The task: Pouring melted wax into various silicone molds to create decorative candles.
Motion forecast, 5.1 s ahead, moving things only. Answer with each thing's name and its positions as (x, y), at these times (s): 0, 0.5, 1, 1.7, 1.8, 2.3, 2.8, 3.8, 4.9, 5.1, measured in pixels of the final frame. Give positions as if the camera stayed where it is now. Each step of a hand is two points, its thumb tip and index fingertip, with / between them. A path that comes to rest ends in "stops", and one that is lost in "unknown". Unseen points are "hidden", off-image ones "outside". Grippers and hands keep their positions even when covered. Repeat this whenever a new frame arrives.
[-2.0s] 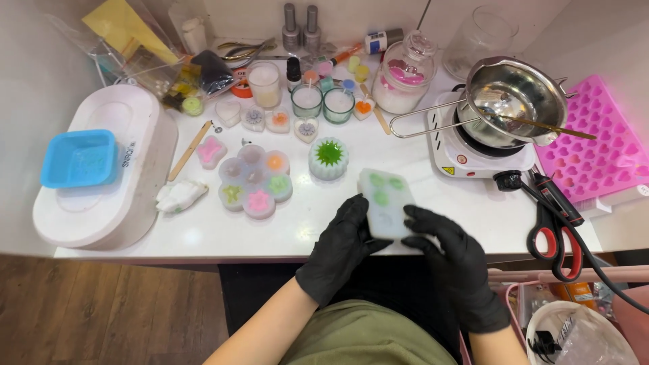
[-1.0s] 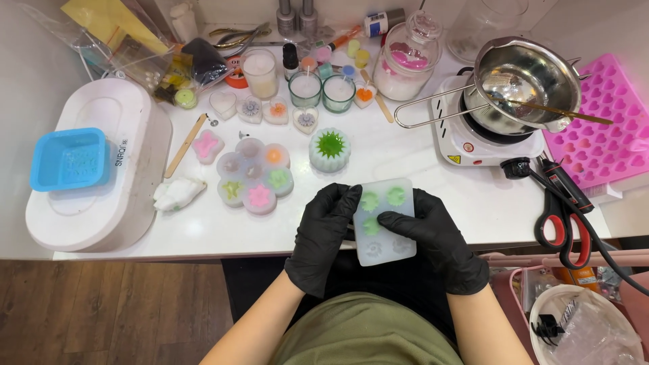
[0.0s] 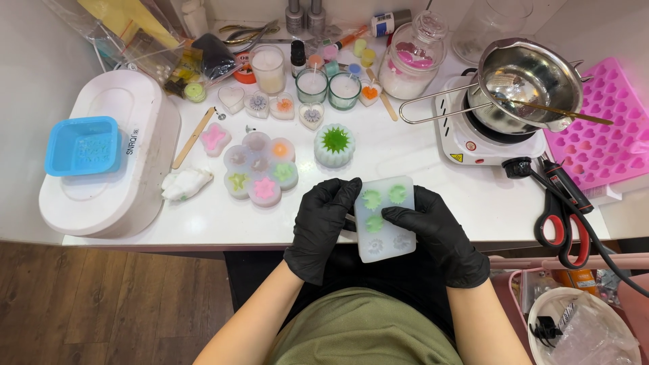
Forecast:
rectangular translucent silicone mold: (385, 219) (387, 218) (389, 213) (389, 220) (389, 220) (394, 228) stops
left hand: (356, 187)/(360, 190) (356, 187)/(360, 188) (365, 198)/(368, 194) (367, 200)/(370, 200) (370, 202)/(372, 203) (377, 220)/(374, 214) stops
right hand: (390, 213)/(384, 197) (391, 211)/(384, 196) (394, 205)/(388, 192) (404, 196)/(396, 188) (405, 194)/(398, 188) (402, 198)/(397, 191) (406, 195)/(400, 187) stops

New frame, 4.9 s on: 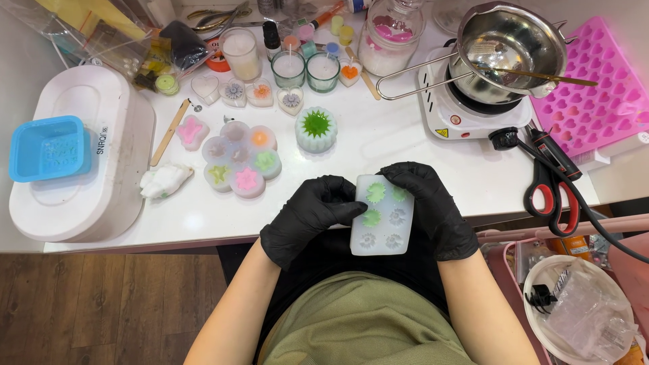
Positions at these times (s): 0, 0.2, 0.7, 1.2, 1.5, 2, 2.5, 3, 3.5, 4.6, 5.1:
rectangular translucent silicone mold: (382, 215) (381, 214) (378, 215) (379, 215) (379, 215) (378, 215) (377, 212) (376, 212) (375, 212) (369, 135) (366, 139)
left hand: (362, 209)/(361, 199) (363, 207)/(361, 198) (356, 183)/(359, 189) (354, 185)/(359, 187) (354, 185)/(359, 186) (356, 183)/(360, 187) (376, 196)/(360, 194) (373, 193)/(359, 194) (373, 193)/(358, 193) (148, 136)/(156, 129) (169, 138)/(173, 138)
right hand: (395, 178)/(389, 170) (395, 178)/(389, 171) (388, 181)/(382, 174) (389, 180)/(382, 173) (389, 179)/(382, 172) (390, 178)/(382, 172) (389, 178)/(382, 171) (386, 177)/(380, 171) (386, 178)/(379, 171) (365, 105)/(368, 87) (293, 168)/(278, 159)

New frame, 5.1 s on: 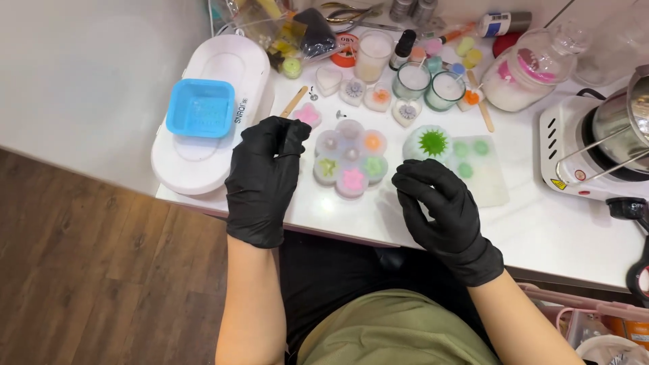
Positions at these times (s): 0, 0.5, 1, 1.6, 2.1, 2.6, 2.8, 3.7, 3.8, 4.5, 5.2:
steel melting pot with wire handle: (629, 117) (629, 117) (629, 117) (629, 117) (620, 150) (606, 162) (603, 161) (591, 161) (585, 160) (497, 163) (487, 162)
long gold stirring spoon: outside outside outside outside (644, 158) outside outside outside outside (550, 213) (539, 207)
left hand: (300, 129)/(299, 129) (281, 129)/(287, 127) (296, 135)/(295, 114) (539, 257)/(552, 267) outside (596, 242)/(600, 255) (586, 244)/(591, 255) (555, 242)/(560, 249) (550, 243)/(557, 249) (455, 259)/(467, 257) (446, 256)/(455, 256)
right hand: (405, 191)/(401, 181) (404, 209)/(402, 193) (439, 256)/(436, 236) outside outside outside outside outside outside (613, 214)/(611, 209) (589, 213)/(582, 207)

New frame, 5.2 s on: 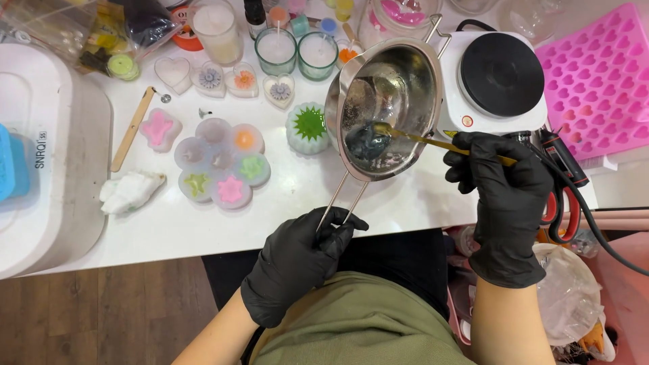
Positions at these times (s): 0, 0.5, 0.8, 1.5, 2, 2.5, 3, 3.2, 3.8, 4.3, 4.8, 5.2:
long gold stirring spoon: (443, 145) (442, 149) (444, 150) (459, 148) (462, 153) (458, 154) (441, 159) (437, 158) (453, 149) (438, 160) (438, 169) (436, 164)
left hand: (350, 233)/(360, 228) (349, 231)/(359, 225) (350, 230)/(359, 224) (347, 230)/(355, 220) (347, 235)/(352, 218) (347, 235)/(351, 215) (345, 234)/(349, 215) (344, 233)/(349, 215) (344, 233)/(345, 212) (339, 229)/(342, 207) stops
right hand: (477, 147)/(472, 141) (482, 149)/(478, 145) (482, 150)/(481, 146) (496, 159)/(497, 155) (502, 161)/(501, 159) (501, 160)/(490, 162) (491, 162)/(476, 161) (488, 163)/(467, 159) (488, 166)/(485, 163) (478, 168)/(466, 160) (472, 180)/(472, 174) (464, 178)/(464, 173)

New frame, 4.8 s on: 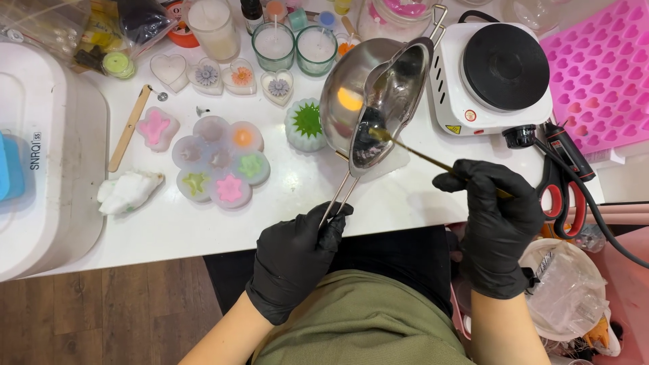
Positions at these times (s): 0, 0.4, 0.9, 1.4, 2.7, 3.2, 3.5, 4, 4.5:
long gold stirring spoon: (438, 164) (436, 159) (434, 178) (433, 177) (443, 169) (441, 167) (446, 166) (441, 163) (457, 145)
right hand: (473, 176)/(473, 169) (465, 173)/(464, 168) (484, 184)/(470, 179) (480, 187)/(468, 180) (488, 179)/(479, 177) (496, 181)/(487, 176) (504, 181)/(494, 174) (486, 182)/(479, 179) (503, 169)/(502, 172)

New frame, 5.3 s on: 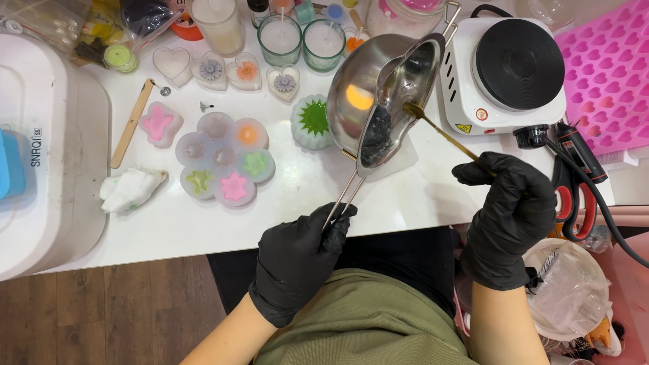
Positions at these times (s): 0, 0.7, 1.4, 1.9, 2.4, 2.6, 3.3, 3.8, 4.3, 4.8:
steel melting pot with wire handle: (386, 98) (396, 105) (389, 100) (387, 99) (389, 100) (389, 100) (391, 100) (371, 84) (374, 89) (375, 92)
long gold stirring spoon: (458, 145) (444, 154) (461, 148) (445, 159) (456, 159) (456, 157) (444, 145) (419, 124) (448, 142) (458, 159)
left hand: (342, 222)/(346, 206) (348, 228)/(355, 212) (346, 226)/(352, 209) (345, 224)/(352, 207) (345, 225)/(352, 208) (346, 223)/(351, 208) (344, 225)/(349, 208) (333, 211)/(337, 194) stops
right hand: (507, 171)/(499, 165) (488, 178)/(472, 172) (500, 172)/(501, 166) (489, 175)/(476, 169) (509, 168)/(496, 168) (502, 171)/(493, 172) (483, 164)/(476, 156) (462, 141)/(449, 127) (489, 156)/(482, 146) (501, 165)/(486, 161)

